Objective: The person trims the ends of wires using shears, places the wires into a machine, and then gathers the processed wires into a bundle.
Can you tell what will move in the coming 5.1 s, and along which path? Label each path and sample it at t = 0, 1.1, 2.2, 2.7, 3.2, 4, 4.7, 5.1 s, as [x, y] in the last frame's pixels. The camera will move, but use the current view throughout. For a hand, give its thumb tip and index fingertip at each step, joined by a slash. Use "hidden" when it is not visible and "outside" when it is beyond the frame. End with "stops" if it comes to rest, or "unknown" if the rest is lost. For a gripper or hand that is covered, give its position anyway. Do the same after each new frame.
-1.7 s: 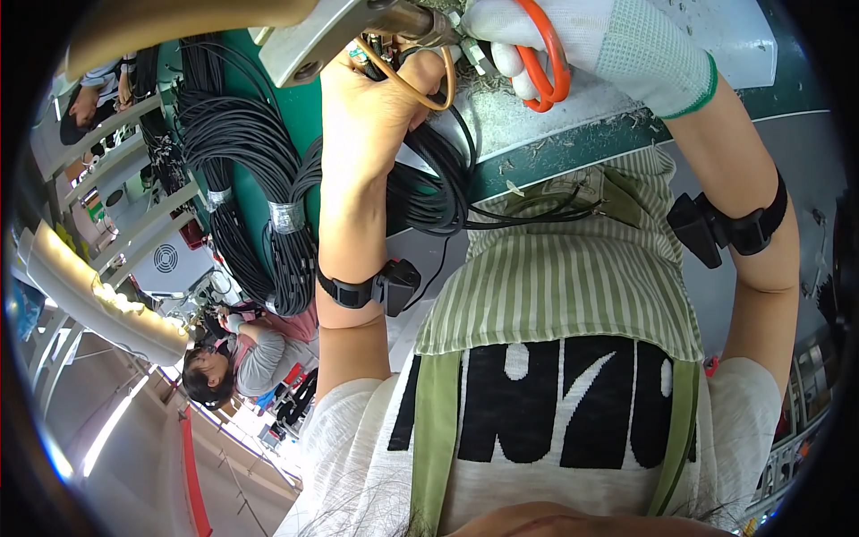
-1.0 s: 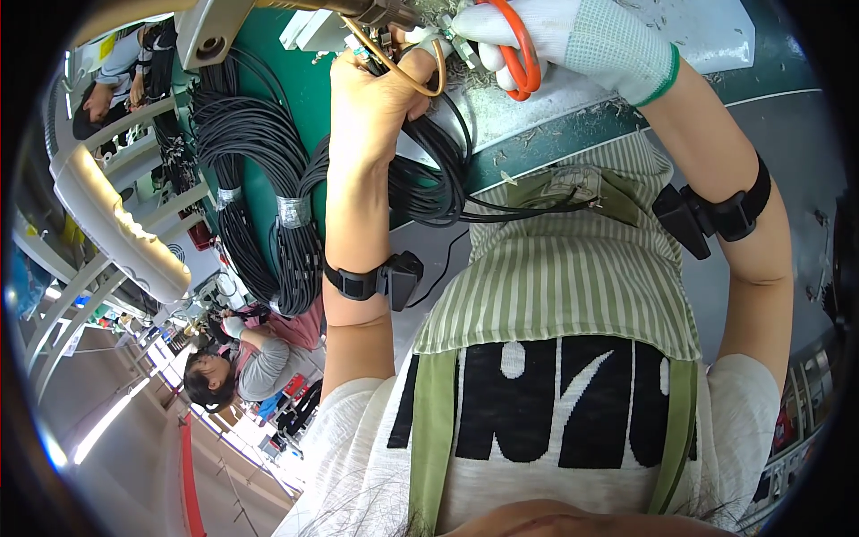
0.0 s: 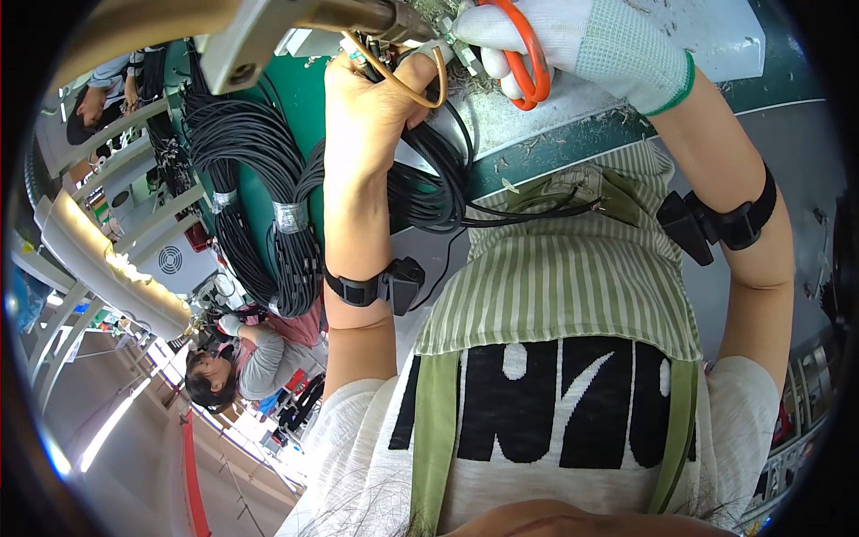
orange-handled shears: [523, 34] [552, 185] [516, 173] [537, 35] [543, 35] [531, 31] [566, 121] [640, 144]
bundle of black cables with metal connectors: [432, 177] [393, 169] [401, 166] [430, 186] [437, 187] [435, 180] [448, 199] [450, 167]
left hand: [431, 56]/[429, 57] [459, 148]/[450, 128] [465, 138]/[444, 126] [423, 49]/[417, 84] [435, 70]/[434, 74] [430, 68]/[430, 79] [500, 201]/[513, 171] [499, 159]/[502, 129]
right hand: [460, 25]/[482, 50] [541, 158]/[535, 116] [508, 143]/[518, 132] [471, 41]/[500, 46] [462, 31]/[494, 70] [456, 27]/[494, 62] [500, 136]/[509, 114] [584, 131]/[603, 78]

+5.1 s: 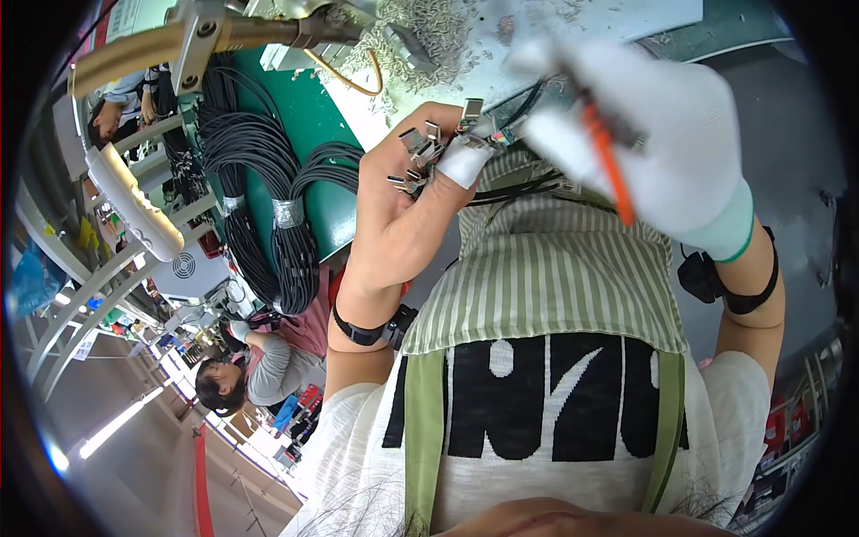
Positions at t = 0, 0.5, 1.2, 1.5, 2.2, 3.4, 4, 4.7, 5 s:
orange-handled shears: [596, 130] [595, 176] [517, 213] [510, 171] [488, 177] [504, 45] [494, 45] [573, 55] [534, 115]
bundle of black cables with metal connectors: [423, 168] [388, 173] [380, 189] [374, 169] [377, 174] [407, 189] [408, 192] [424, 193] [409, 192]
left hand: [466, 158]/[470, 132] [497, 186]/[502, 160] [468, 190]/[463, 163] [433, 142]/[407, 113] [426, 142]/[397, 127] [409, 72]/[402, 96] [408, 83]/[399, 116] [394, 155]/[418, 162] [467, 167]/[462, 149]
right hand: [538, 124]/[554, 73] [555, 181]/[554, 186] [476, 210]/[471, 173] [501, 131]/[504, 113] [469, 155]/[491, 149] [431, 48]/[462, 73] [436, 57]/[453, 80] [525, 59]/[552, 57] [483, 149]/[500, 140]

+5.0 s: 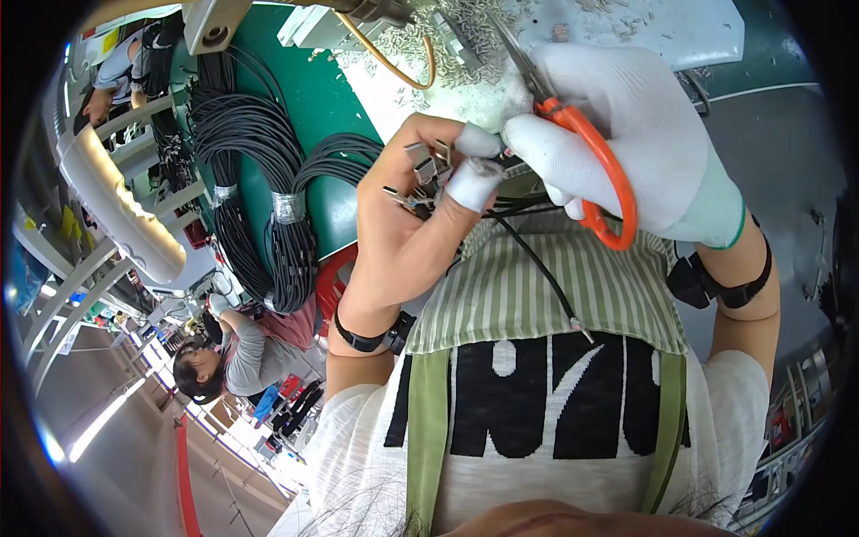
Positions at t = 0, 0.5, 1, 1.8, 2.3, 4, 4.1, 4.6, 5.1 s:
orange-handled shears: [566, 118] [626, 168] [631, 220] [575, 207] [540, 183] [556, 39] [553, 37] [537, 40] [528, 39]
bundle of black cables with metal connectors: [427, 188] [398, 159] [407, 164] [421, 204] [402, 173] [432, 180] stops
left hand: [490, 165]/[482, 146] [517, 189]/[535, 132] [497, 227]/[530, 191] [493, 221]/[493, 166] [478, 154]/[458, 126] [441, 62]/[432, 62] [451, 61]/[438, 53] [448, 73]/[438, 65] [431, 66]/[428, 71]
right hand: [514, 149]/[527, 140] [574, 158]/[580, 180] [587, 195]/[570, 185] [527, 235]/[521, 199] [540, 154]/[543, 131] [467, 27]/[504, 66] [468, 26]/[504, 67] [476, 39]/[510, 73] [465, 35]/[495, 68]

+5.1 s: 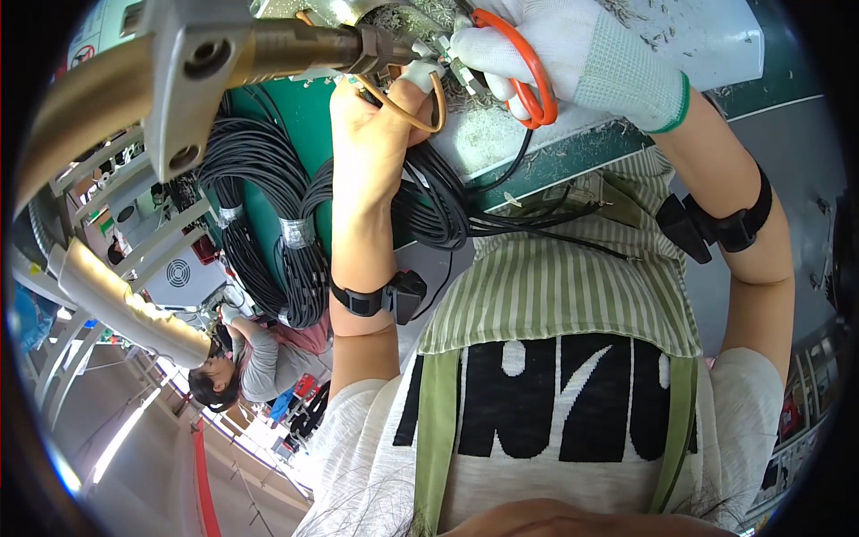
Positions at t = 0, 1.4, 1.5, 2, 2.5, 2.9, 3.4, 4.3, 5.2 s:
orange-handled shears: [521, 48] [524, 47] [614, 65] [497, 247] [573, 189] [578, 161] [548, 201] [551, 195] [545, 186]
bundle of black cables with metal connectors: [435, 199] [432, 191] [422, 193] [431, 180] [456, 186] [452, 229] [425, 201] [428, 180] [425, 178]
left hand: [425, 78]/[423, 84] [392, 69]/[405, 88] [354, 102]/[372, 120] [405, 136]/[436, 131] [499, 197]/[507, 168] [506, 200]/[507, 185] [490, 209]/[491, 192] [489, 160]/[471, 128] [479, 148]/[463, 131]
right hand: [458, 49]/[490, 79] [479, 40]/[511, 60] [560, 66]/[557, 66] [491, 213]/[443, 194] [545, 183]/[553, 153] [542, 175]/[536, 174] [512, 205]/[516, 167] [539, 177]/[551, 156] [520, 184]/[523, 172]

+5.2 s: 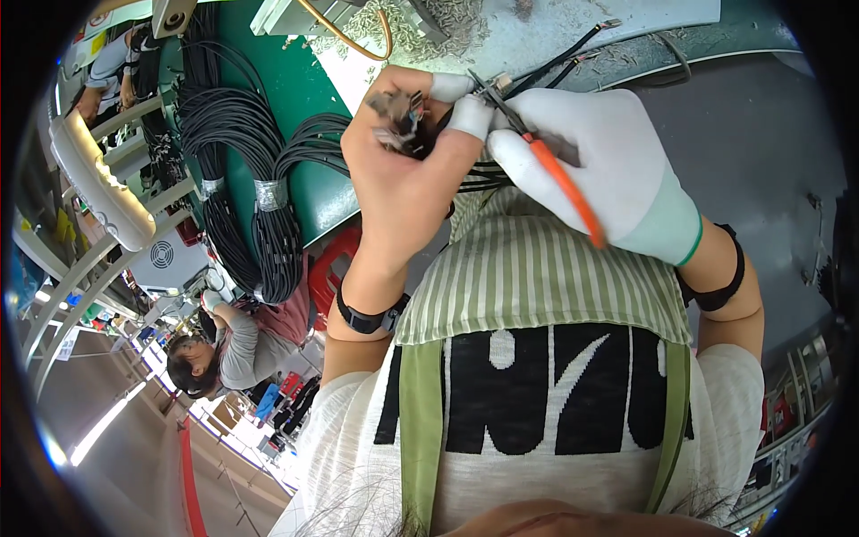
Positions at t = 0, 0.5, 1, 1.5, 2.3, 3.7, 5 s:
orange-handled shears: [540, 150] [539, 33] [524, 8] [514, 4] [505, 2] [551, 131] [549, 167]
bundle of black cables with metal connectors: [409, 137] [415, 169] [417, 157] [427, 156] [421, 156] [388, 161] [429, 162]
left hand: [468, 107]/[451, 87] [397, 52]/[397, 46] [421, 36]/[409, 36] [425, 43]/[406, 43] [408, 36]/[401, 44] [430, 135]/[426, 91] [487, 127]/[466, 105]
right hand: [512, 147]/[515, 136] [496, 36]/[503, 50] outside/[478, 33] [447, 8]/[483, 34] [431, 0]/[457, 23] [514, 122]/[516, 137] [528, 163]/[542, 152]

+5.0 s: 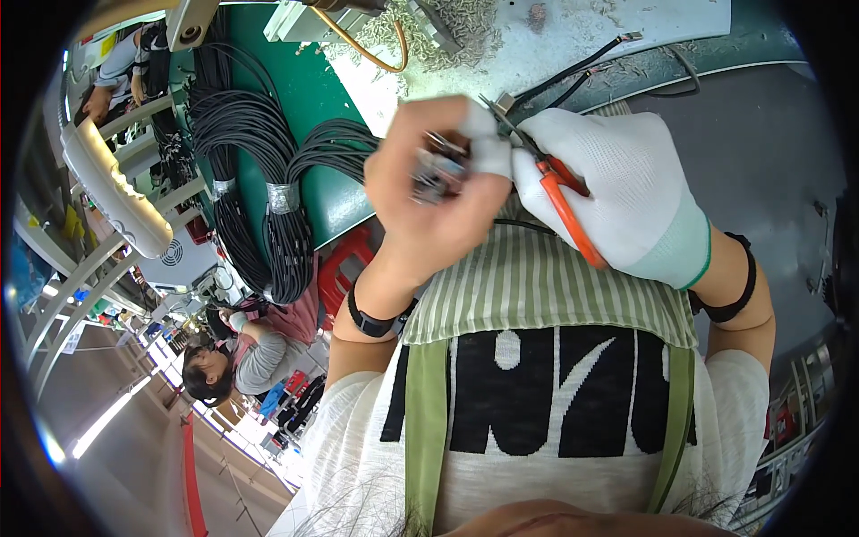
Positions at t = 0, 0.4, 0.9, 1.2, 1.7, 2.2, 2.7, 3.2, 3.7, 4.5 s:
orange-handled shears: [552, 172] [539, 164] [547, 63] [519, 21] [515, 20] [513, 17] [503, 9] [517, 12] [513, 15] [578, 109]
bundle of black cables with metal connectors: [436, 168] [416, 154] [425, 190] [422, 166] [418, 165] [421, 167] [423, 164] [424, 165] [426, 166] [443, 147]
left hand: [491, 134]/[471, 113] [483, 127]/[461, 110] [425, 81]/[425, 78] [420, 46]/[415, 51] [432, 57]/[416, 46] [420, 47]/[406, 44] [425, 44]/[409, 44] [431, 49]/[420, 52] [429, 44]/[421, 54] [481, 128]/[483, 96]
right hand: [531, 168]/[544, 158] [525, 150]/[539, 137] [513, 65]/[533, 63] [449, 15]/[478, 29] [449, 18]/[478, 49] [450, 19]/[477, 46] [444, 13]/[479, 38] [455, 8]/[483, 44] [450, 13]/[479, 44] [539, 125]/[542, 107]

